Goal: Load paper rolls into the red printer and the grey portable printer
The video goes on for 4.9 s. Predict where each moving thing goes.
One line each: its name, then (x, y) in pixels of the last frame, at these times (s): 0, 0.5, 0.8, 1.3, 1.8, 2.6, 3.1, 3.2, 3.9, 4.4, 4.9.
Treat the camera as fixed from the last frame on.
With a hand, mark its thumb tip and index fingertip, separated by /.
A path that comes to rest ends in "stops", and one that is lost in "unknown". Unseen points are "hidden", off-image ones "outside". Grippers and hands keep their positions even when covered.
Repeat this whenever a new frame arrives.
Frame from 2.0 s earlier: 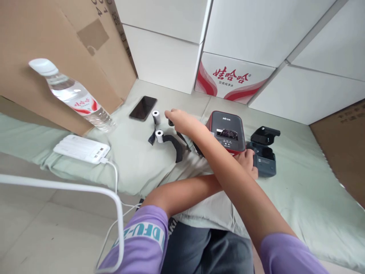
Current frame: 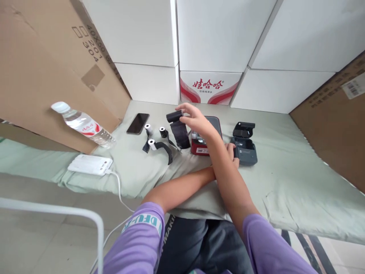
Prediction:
black paper roll: (175, 117) (189, 102) (205, 98) (261, 132) (249, 139) (246, 141) (249, 154) (249, 154) hidden hidden hidden
right hand: (183, 119)/(175, 111) (194, 104)/(185, 102) (208, 95)/(200, 95) (260, 136)/(266, 132) (248, 144)/(250, 137) (251, 140)/(251, 135) (259, 133)/(258, 124) (260, 133)/(258, 125) (250, 145)/(245, 132) (254, 149)/(246, 133) (254, 151)/(250, 133)

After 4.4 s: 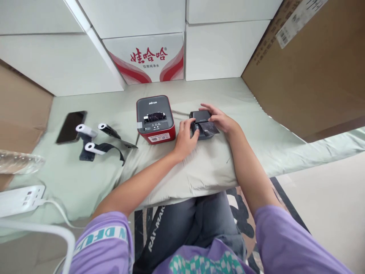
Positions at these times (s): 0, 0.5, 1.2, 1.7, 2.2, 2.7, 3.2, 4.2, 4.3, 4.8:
left hand: (197, 130)/(196, 120) (196, 131)/(196, 121) (194, 122)/(192, 114) unknown
right hand: (209, 121)/(200, 106) (210, 123)/(203, 105) (210, 124)/(204, 104) (210, 124)/(204, 104) (210, 121)/(204, 101) (210, 123)/(203, 104) (213, 111)/(209, 104) stops

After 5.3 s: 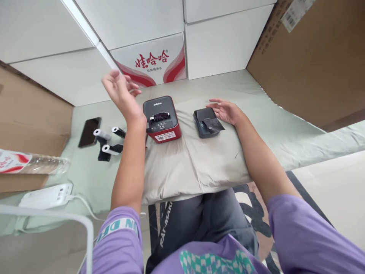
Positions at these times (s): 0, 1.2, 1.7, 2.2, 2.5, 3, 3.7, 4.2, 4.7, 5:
left hand: (123, 68)/(132, 71) (152, 129)/(144, 130) (152, 131)/(142, 131) (154, 131)/(144, 131) (151, 131)/(144, 132) (148, 130)/(144, 129) (153, 122)/(144, 127) (154, 123)/(144, 127) (155, 122)/(145, 127) (154, 117)/(149, 114)

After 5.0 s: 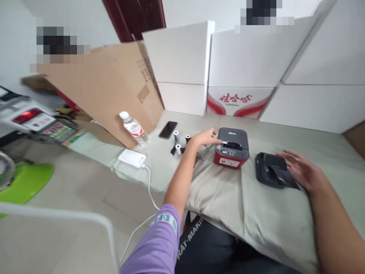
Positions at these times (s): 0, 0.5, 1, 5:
left hand: (223, 142)/(217, 137) (232, 126)/(228, 131) (233, 127)/(229, 132) (232, 238)/(235, 233)
right hand: (289, 157)/(283, 152) (289, 158)/(283, 152) (289, 160)/(285, 153) (246, 154)/(240, 152)

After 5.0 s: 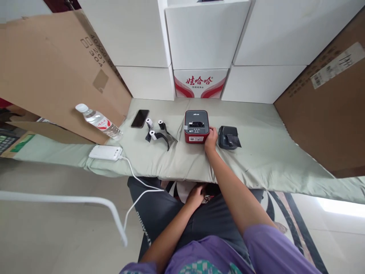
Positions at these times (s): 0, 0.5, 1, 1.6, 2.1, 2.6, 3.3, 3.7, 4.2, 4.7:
grey portable printer: (228, 138) (228, 138) (228, 138) (228, 138) (228, 138) (224, 147) (224, 146) (224, 146) (221, 147) (214, 146)
left hand: (206, 192)/(209, 189) (206, 206)/(201, 204) (192, 160)/(194, 157) (190, 139)/(189, 131) (187, 142)/(189, 138) (197, 148)/(199, 144) (199, 149)/(202, 141) (199, 149)/(202, 139) (210, 156)/(214, 144) (202, 155)/(207, 147)
right hand: (211, 129)/(207, 128) (211, 128)/(207, 128) (211, 127)/(207, 129) (215, 138)/(213, 135) (220, 144)/(244, 133) (216, 153)/(243, 142) (215, 153)/(241, 142) (215, 153)/(240, 142) (214, 155)/(238, 140) unknown

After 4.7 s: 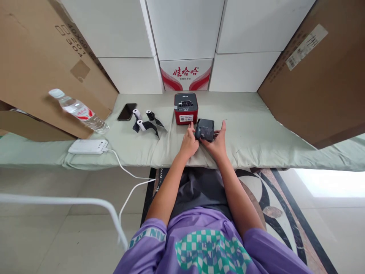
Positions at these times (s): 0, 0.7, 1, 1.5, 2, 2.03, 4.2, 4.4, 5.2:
black paper roll: (151, 115) (151, 115) (151, 115) (151, 115) (151, 115) (151, 115) (151, 115) (149, 113) (205, 112)

